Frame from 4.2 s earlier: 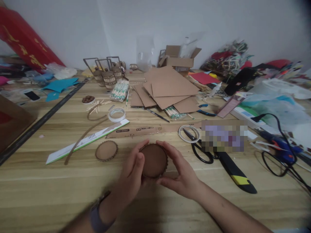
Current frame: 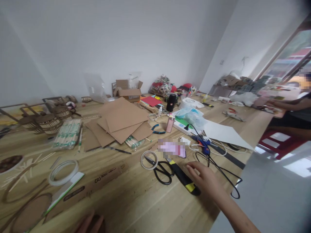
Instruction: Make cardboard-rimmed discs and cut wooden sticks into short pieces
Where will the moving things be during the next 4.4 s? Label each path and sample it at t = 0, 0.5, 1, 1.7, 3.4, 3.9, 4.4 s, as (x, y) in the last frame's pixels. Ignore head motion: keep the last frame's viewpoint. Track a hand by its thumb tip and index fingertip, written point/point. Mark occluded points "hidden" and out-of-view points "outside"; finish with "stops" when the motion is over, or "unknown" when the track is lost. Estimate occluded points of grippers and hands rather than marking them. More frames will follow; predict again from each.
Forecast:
bunch of wrapped chopsticks: (131, 142) (131, 142) (131, 142) (127, 144) (124, 144) (124, 144) (121, 147)
right hand: (187, 165)/(184, 168) (146, 138)/(147, 135) (142, 119)/(142, 117) (132, 142)/(133, 139) (122, 143)/(124, 142) (123, 140)/(125, 140) (124, 137)/(127, 136)

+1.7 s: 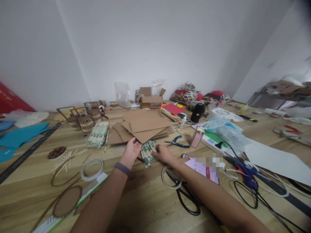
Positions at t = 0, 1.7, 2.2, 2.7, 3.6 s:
bunch of wrapped chopsticks: (148, 153) (144, 152) (144, 152) (142, 157) (144, 172)
left hand: (135, 134)/(137, 134) (144, 152)/(141, 149) (149, 149)/(146, 149) (150, 162)/(151, 163) unknown
right hand: (152, 152)/(153, 149) (143, 152)/(144, 150) (143, 148)/(145, 148) (145, 145)/(147, 144) (149, 184)/(149, 176)

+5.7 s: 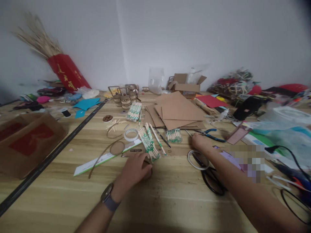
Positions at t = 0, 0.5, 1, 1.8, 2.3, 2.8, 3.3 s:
bunch of wrapped chopsticks: (148, 142) (148, 142) (148, 141) (141, 122) (140, 127) stops
wrapped chopstick pair: (190, 135) (172, 134) (152, 133) hidden hidden hidden hidden
green printed chopstick wrapper: hidden hidden hidden hidden hidden (139, 136) (148, 161)
left hand: (149, 165)/(148, 156) (130, 149)/(131, 147) (132, 149)/(132, 147) (131, 141)/(129, 137) (132, 143)/(132, 141) (133, 141)/(136, 138) (138, 137)/(142, 141)

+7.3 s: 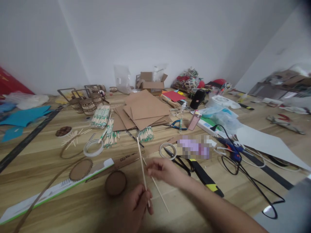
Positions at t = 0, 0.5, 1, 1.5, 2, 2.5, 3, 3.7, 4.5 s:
wooden chopstick: (143, 172) (139, 170) (143, 175) (141, 177) (141, 177) (141, 177) (141, 177) (141, 177) (121, 165)
blue-handled pliers: (175, 125) (175, 124) (179, 115) (166, 148) (162, 156) (160, 158) (158, 158) (159, 159) (143, 182)
short wooden stick piece: hidden hidden hidden hidden hidden hidden hidden (84, 142) (126, 177)
left hand: (150, 190)/(151, 205) (143, 192)/(143, 204) (138, 196)/(142, 200) (106, 167)/(107, 168) (76, 144)/(72, 142) (75, 146)/(71, 144) (80, 143)/(77, 141) (84, 143)/(83, 146) (127, 177)/(134, 177)
right hand: (147, 166)/(149, 167) (171, 125)/(172, 122) (179, 118)/(178, 122) (173, 143)/(170, 151) (162, 158)/(164, 160) (159, 170)/(161, 163) (161, 161)/(161, 163) (159, 163)/(160, 162) (143, 198)/(138, 188)

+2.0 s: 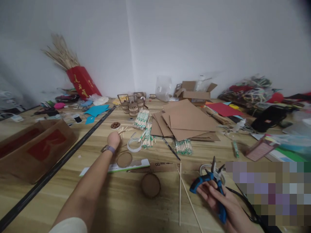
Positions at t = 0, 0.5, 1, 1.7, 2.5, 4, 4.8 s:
wooden chopstick: (180, 192) (180, 192) (180, 192) (180, 192) (159, 170) (182, 188) (166, 178)
blue-handled pliers: (212, 181) (206, 180) (205, 180) (207, 181) (191, 200) (194, 192) (188, 193)
short wooden stick piece: hidden hidden hidden (129, 138) (162, 184) (184, 215) (174, 198)
left hand: (122, 138)/(120, 135) (121, 139)/(118, 136) (125, 137)/(122, 135) (130, 138)/(128, 141) (165, 185)/(169, 188) (187, 205)/(190, 222) (177, 190)/(178, 198)
right hand: (207, 182)/(210, 185) (202, 194)/(205, 187) (207, 185)/(204, 187) (204, 186)/(204, 186) (185, 216)/(178, 202) (181, 200)/(185, 199) (174, 203)/(180, 194)

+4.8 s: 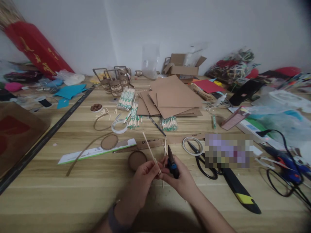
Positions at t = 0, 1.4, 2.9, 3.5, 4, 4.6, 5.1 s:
wooden chopstick: (152, 154) (150, 159) (168, 183) (169, 183) (170, 181) (171, 184) (171, 184)
blue-handled pliers: (172, 164) (172, 174) (177, 197) (176, 197) (176, 197) (176, 200) (176, 200)
short wooden stick piece: (159, 170) (158, 175) (165, 204) (164, 204) (163, 201) (165, 202) (165, 203)
left hand: (162, 163)/(162, 169) (160, 167)/(160, 168) (172, 207)/(171, 210) (170, 207)/(168, 200) (168, 204)/(170, 201) (173, 203)/(171, 208) (173, 205)/(170, 204)
right hand: (159, 173)/(165, 165) (160, 179)/(164, 174) (190, 225)/(174, 216) (189, 226)/(170, 217) (190, 227)/(173, 215) (189, 229)/(174, 216) (178, 224)/(173, 219)

